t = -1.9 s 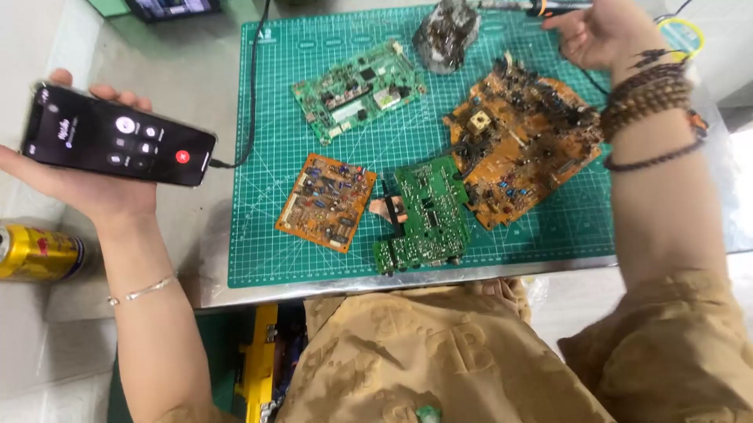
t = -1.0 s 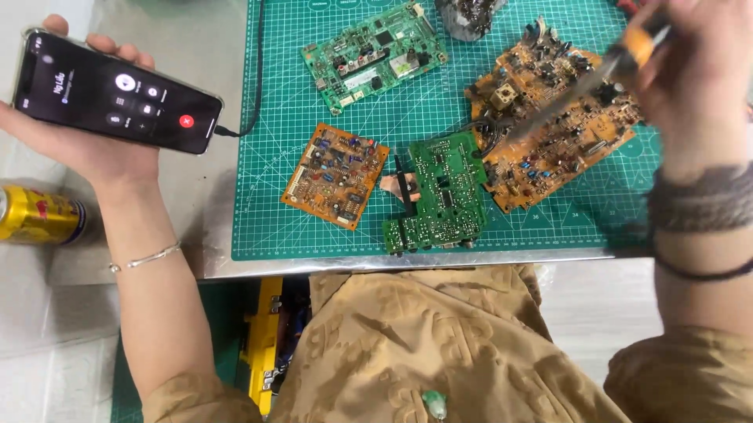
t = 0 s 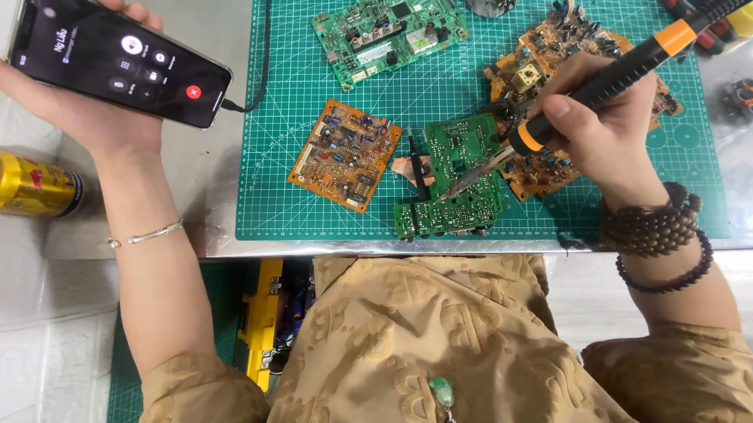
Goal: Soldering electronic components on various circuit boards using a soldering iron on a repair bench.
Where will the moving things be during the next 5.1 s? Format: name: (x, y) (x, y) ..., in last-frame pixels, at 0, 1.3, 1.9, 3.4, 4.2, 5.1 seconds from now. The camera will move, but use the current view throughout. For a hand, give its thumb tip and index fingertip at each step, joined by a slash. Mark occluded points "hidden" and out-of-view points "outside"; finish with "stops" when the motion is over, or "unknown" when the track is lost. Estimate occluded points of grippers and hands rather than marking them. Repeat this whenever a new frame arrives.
black smartphone in clear case: (120, 59) (121, 59) (120, 60) (120, 60) (109, 55) (104, 52)
left hand: outside/(99, 6) outside/(97, 4) outside/(93, 8) outside/(93, 0) outside/(82, 12) outside/(62, 2)
right hand: (548, 94)/(543, 108) (547, 96)/(540, 109) (554, 102)/(546, 113) (551, 103)/(541, 112) (556, 105)/(550, 116) (562, 106)/(548, 117)

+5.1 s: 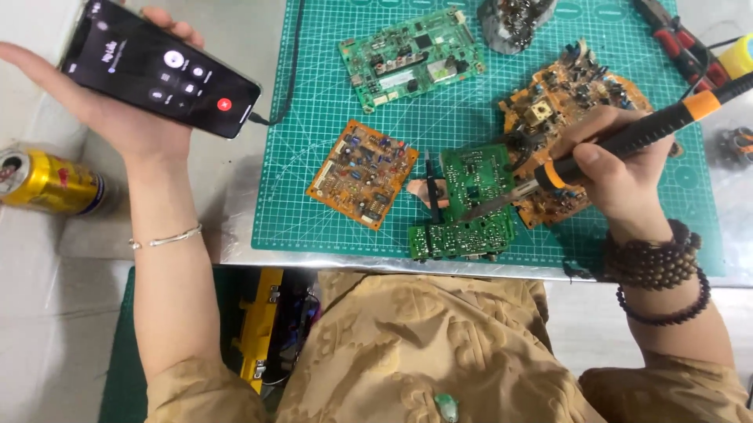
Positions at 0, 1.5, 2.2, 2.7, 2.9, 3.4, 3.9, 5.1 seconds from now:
black smartphone in clear case: (161, 69) (160, 70) (158, 69) (159, 71) (164, 75) (154, 70) (96, 63) (129, 77)
black and orange soldering iron: (600, 152) (602, 166) (605, 160) (608, 162) (604, 164) (599, 167) (602, 160) (623, 137)
left hand: (5, 63)/(129, 23) (45, 68)/(142, 23) (27, 69)/(142, 29) (16, 67)/(133, 30) (29, 71)/(145, 29) outside/(121, 5) outside (165, 97)/(103, 83)
right hand: (577, 145)/(562, 154) (576, 166)/(566, 168) (580, 163)/(572, 164) (579, 164)/(567, 164) (580, 164)/(567, 164) (577, 163)/(566, 162) (580, 153)/(564, 154) (600, 125)/(583, 135)

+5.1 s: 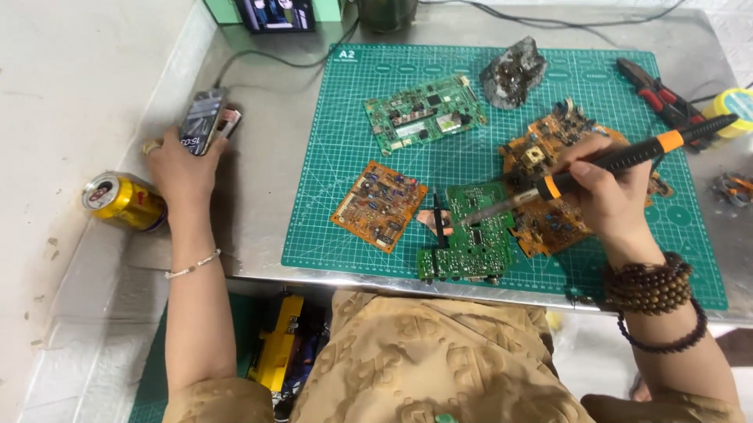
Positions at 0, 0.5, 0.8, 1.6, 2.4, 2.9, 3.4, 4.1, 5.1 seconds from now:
black and orange soldering iron: (594, 170) (623, 154) (631, 135) (622, 136) (619, 131) (615, 133) (608, 143) (593, 155) (560, 177)
black curved tweezers: (439, 220) (439, 220) (439, 220) (439, 220) (439, 220) (439, 220) (439, 220) (435, 232) (419, 213)
left hand: (225, 139)/(181, 128) (216, 134)/(172, 118) (277, 112)/(264, 92) (378, 140)/(352, 160) (376, 139)/(366, 148) (377, 139)/(368, 144) (403, 152)/(379, 173) (432, 225)/(448, 231) (423, 206)/(425, 203)
right hand: (574, 161)/(562, 169) (603, 136)/(592, 156) (612, 115)/(600, 131) (603, 119)/(585, 140) (601, 112)/(582, 136) (601, 112)/(580, 138) (590, 125)/(577, 144) (574, 140)/(561, 157) (534, 163)/(523, 175)

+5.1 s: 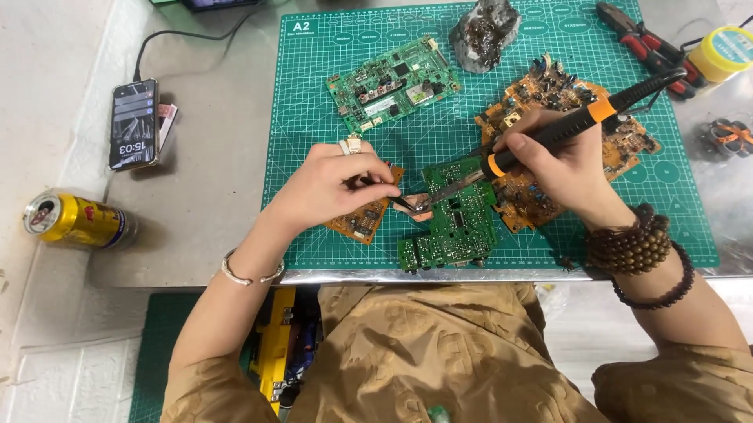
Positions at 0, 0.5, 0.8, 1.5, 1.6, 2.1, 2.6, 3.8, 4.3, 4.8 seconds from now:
left hand: (392, 191)/(393, 187) (407, 189)/(405, 185) (407, 210)/(393, 196) (396, 217)/(358, 206) (395, 215)/(361, 207) (389, 213)/(380, 208) stops

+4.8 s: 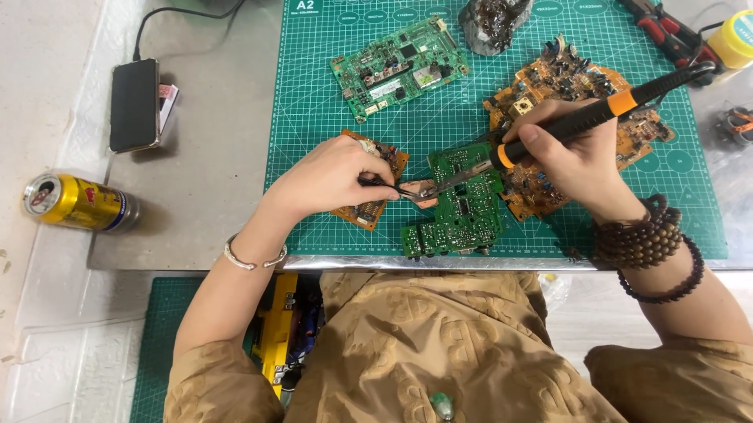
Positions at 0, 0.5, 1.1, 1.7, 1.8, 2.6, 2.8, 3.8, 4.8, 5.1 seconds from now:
left hand: (399, 196)/(388, 195) (398, 196)/(389, 194) (398, 196)/(389, 194) (399, 196)/(389, 192) (399, 196)/(389, 192) (398, 195)/(390, 173) (370, 118)/(356, 120) (234, 8)/(229, 7) outside (228, 1)/outside

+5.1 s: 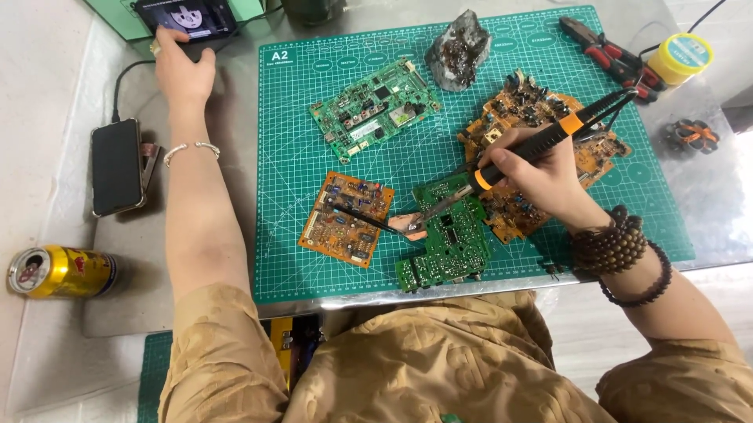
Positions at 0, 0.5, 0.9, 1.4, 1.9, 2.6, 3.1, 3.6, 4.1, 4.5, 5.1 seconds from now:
black and orange soldering iron: (515, 159) (519, 159) (521, 158) (520, 157) (524, 159) (528, 157) (531, 157) (529, 153) stops
left hand: (205, 53)/(185, 42) (201, 57)/(178, 37) (202, 60)/(188, 46) (202, 59)/(190, 48) (200, 60)/(190, 49) (200, 59)/(194, 47) (198, 77)/(197, 54) (208, 71)/(208, 60) (202, 60)/(205, 54) (198, 60)/(205, 55) (208, 71)/(211, 64)
right hand: (491, 150)/(485, 163) (495, 148)/(489, 161) (497, 147)/(492, 161) (497, 147)/(492, 161) (501, 146)/(496, 161) (503, 146)/(498, 160) (508, 144)/(503, 161) (505, 140)/(497, 158) stops

